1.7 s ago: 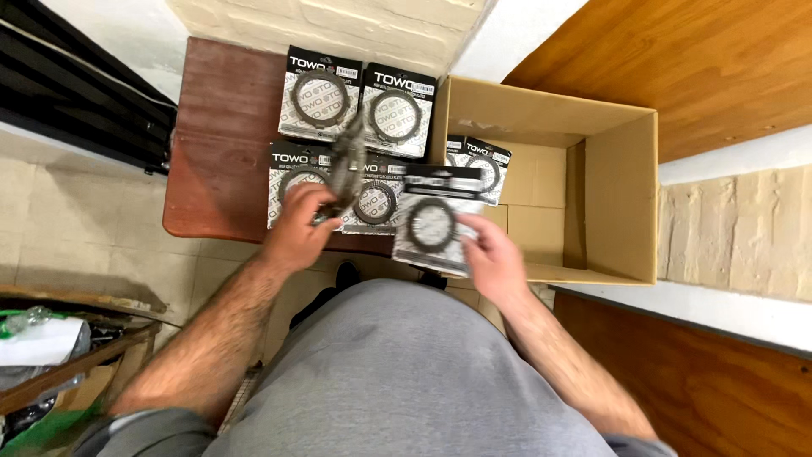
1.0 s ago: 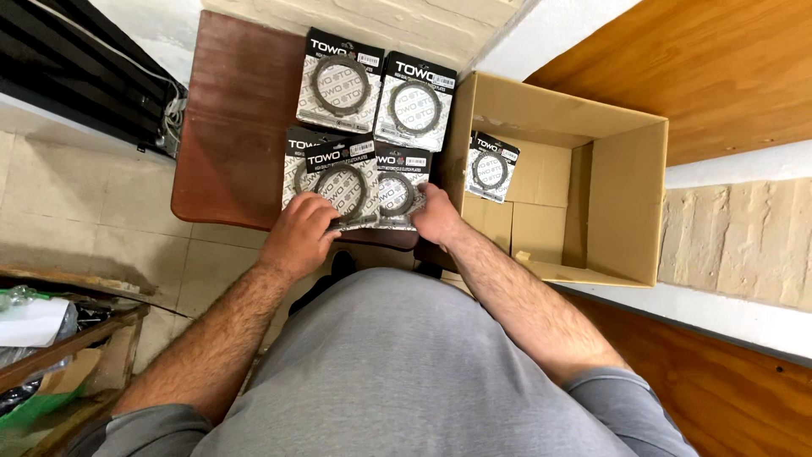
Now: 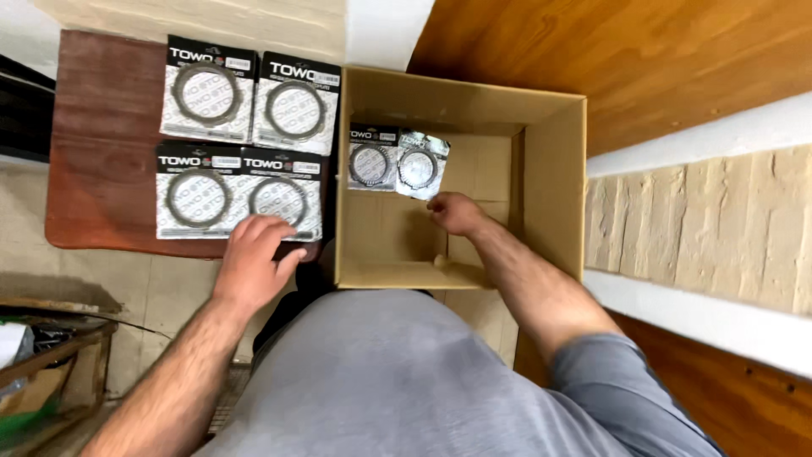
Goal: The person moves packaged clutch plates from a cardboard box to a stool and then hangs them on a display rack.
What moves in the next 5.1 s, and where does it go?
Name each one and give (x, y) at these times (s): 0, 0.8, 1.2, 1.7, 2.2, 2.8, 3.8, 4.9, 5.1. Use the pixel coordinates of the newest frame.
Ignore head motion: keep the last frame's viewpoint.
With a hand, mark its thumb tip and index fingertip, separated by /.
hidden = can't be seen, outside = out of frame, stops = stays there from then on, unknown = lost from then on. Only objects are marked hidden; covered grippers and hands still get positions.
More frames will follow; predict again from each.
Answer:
TOWO clutch plate pack: (419, 166) (441, 181) (424, 227) (286, 238) (131, 193) (77, 130) (188, 187) stops
left hand: (303, 256)/(292, 233) (363, 283)/(349, 262) (388, 259)/(373, 235) (259, 254)/(259, 236) (104, 203)/(107, 198) (46, 144)/(59, 138) (187, 243)/(175, 233) (327, 310)/(335, 286) (337, 309)/(342, 285)
right hand: (430, 215)/(428, 208) (438, 206)/(442, 200) (439, 264)/(437, 256) (389, 291)/(390, 284) (341, 296)/(339, 294) (329, 310)/(328, 309) (376, 204)/(377, 196) (385, 186)/(384, 182) (387, 172)/(392, 171)

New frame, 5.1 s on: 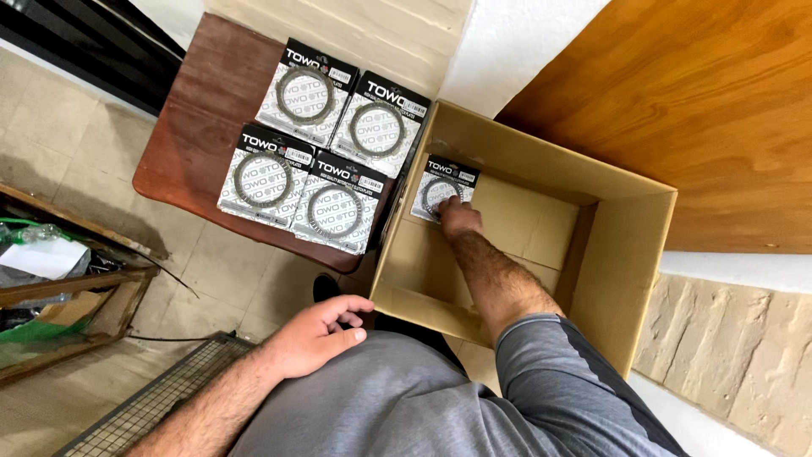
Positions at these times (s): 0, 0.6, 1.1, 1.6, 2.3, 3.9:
TOWO clutch plate pack: (443, 193) (444, 237) (398, 283) (335, 255) (203, 197) (229, 161)
left hand: (362, 335)/(373, 311) (363, 313)/(371, 293) (373, 289)/(379, 267) (327, 271)/(335, 253) (198, 214)/(218, 203) (194, 152)/(219, 149)
right hand: (446, 208)/(450, 208) (456, 258)/(456, 250) (413, 323)/(415, 312) (349, 302)/(347, 295) (214, 249)/(224, 237) (229, 210)/(275, 201)

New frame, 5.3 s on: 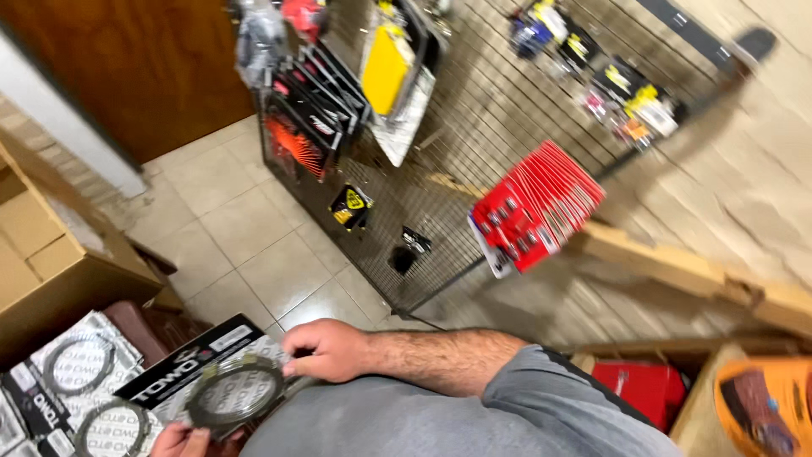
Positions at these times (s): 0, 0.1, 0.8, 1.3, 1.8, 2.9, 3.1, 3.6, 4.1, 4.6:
TOWO clutch plate pack: (112, 433) (112, 433) (112, 433) (112, 433) (112, 433) (112, 433) (112, 433) (112, 433) (127, 429) (192, 285)
TOWO clutch plate pack: (222, 385) (250, 378) (377, 240) (401, 192) (414, 179) (470, 124) stops
right hand: (284, 373)/(289, 366) (308, 374)/(316, 368) (404, 267)/(407, 270) (420, 215)/(422, 219) (431, 207)/(430, 205) (386, 247)/(382, 238) (357, 241)/(351, 234) (240, 278)/(231, 275) (169, 389)/(137, 376) (239, 268)/(242, 265)

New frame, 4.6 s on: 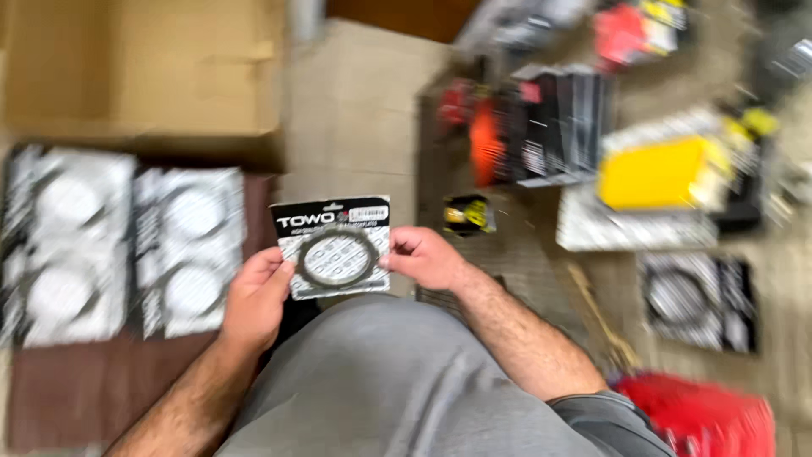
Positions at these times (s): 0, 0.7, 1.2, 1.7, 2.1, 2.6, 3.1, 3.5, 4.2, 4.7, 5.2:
TOWO clutch plate pack: (335, 251) (589, 327) (589, 319) (639, 300) (666, 300) (683, 292) stops
TOWO clutch plate pack: hidden hidden hidden hidden hidden hidden (201, 293) (194, 296) (204, 332) (354, 238) (540, 308)
left hand: (290, 265)/(293, 258) (553, 278)/(566, 277) (563, 268)/(573, 269) (621, 261)/(620, 259) (654, 262)/(655, 263) (629, 277)/(626, 265) (349, 270)/(350, 264) (211, 326)/(199, 320) (186, 356)/(191, 346) (317, 238)/(319, 237) (526, 269)/(536, 262)
right hand: (379, 261)/(383, 261) (585, 362)/(579, 366) (586, 357)/(581, 360) (626, 337)/(619, 327) (659, 340)/(639, 326) (633, 329)/(613, 316) (441, 258)/(439, 252) (311, 262)/(307, 245) (263, 316)/(239, 286) (399, 236)/(400, 233) (561, 346)/(560, 342)

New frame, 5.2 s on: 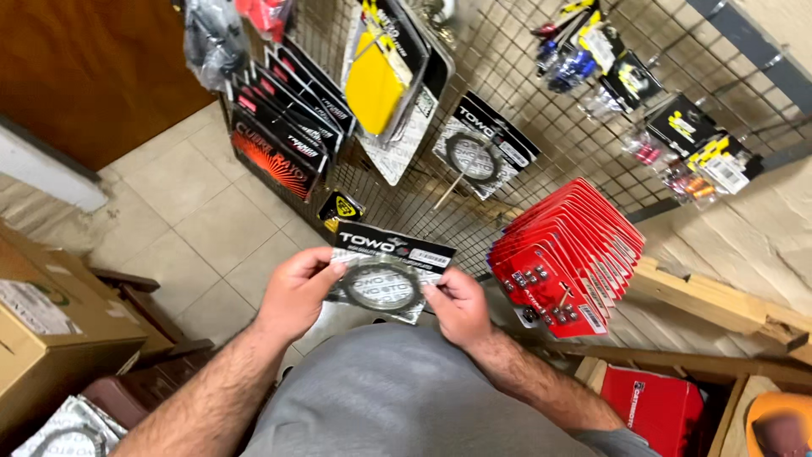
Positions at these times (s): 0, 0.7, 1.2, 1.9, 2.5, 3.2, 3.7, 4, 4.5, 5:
TOWO clutch plate pack: (384, 277) (415, 242) (452, 188) (471, 151) stops
TOWO clutch plate pack: outside outside outside outside outside outside outside outside (219, 314) (378, 256)
left hand: (340, 265)/(342, 254) (385, 219)/(388, 213) (427, 165)/(431, 160) (377, 204)/(377, 196) outside/(202, 451) outside outside outside (189, 357)/(165, 351) (334, 267)/(326, 242)
right hand: (428, 286)/(425, 283) (453, 260)/(451, 265) (480, 212)/(470, 219) (435, 225)/(429, 221) (255, 311)/(253, 309) outside outside/(201, 447) (226, 449)/(214, 440) (253, 307)/(250, 298) (411, 273)/(407, 269)

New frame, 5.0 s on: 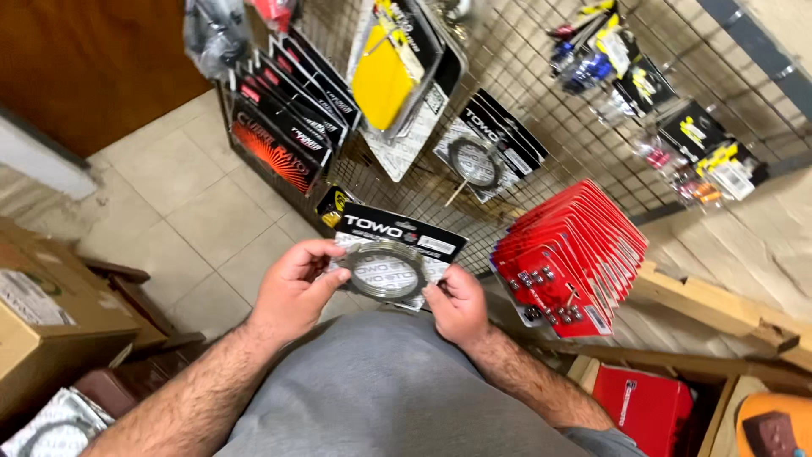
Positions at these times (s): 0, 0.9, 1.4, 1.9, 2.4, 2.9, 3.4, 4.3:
TOWO clutch plate pack: (388, 263) (434, 220) (471, 164) (467, 154) stops
TOWO clutch plate pack: outside outside outside outside outside outside outside (387, 271)
left hand: (346, 274)/(338, 248) (402, 217)/(401, 197) (445, 156)/(444, 143) (337, 293)/(331, 281) outside outside outside (350, 285)/(333, 237)
right hand: (422, 281)/(418, 277) (458, 244)/(452, 237) (487, 205)/(476, 201) (407, 271)/(400, 267) (240, 402)/(235, 392) outside outside (426, 284)/(424, 287)

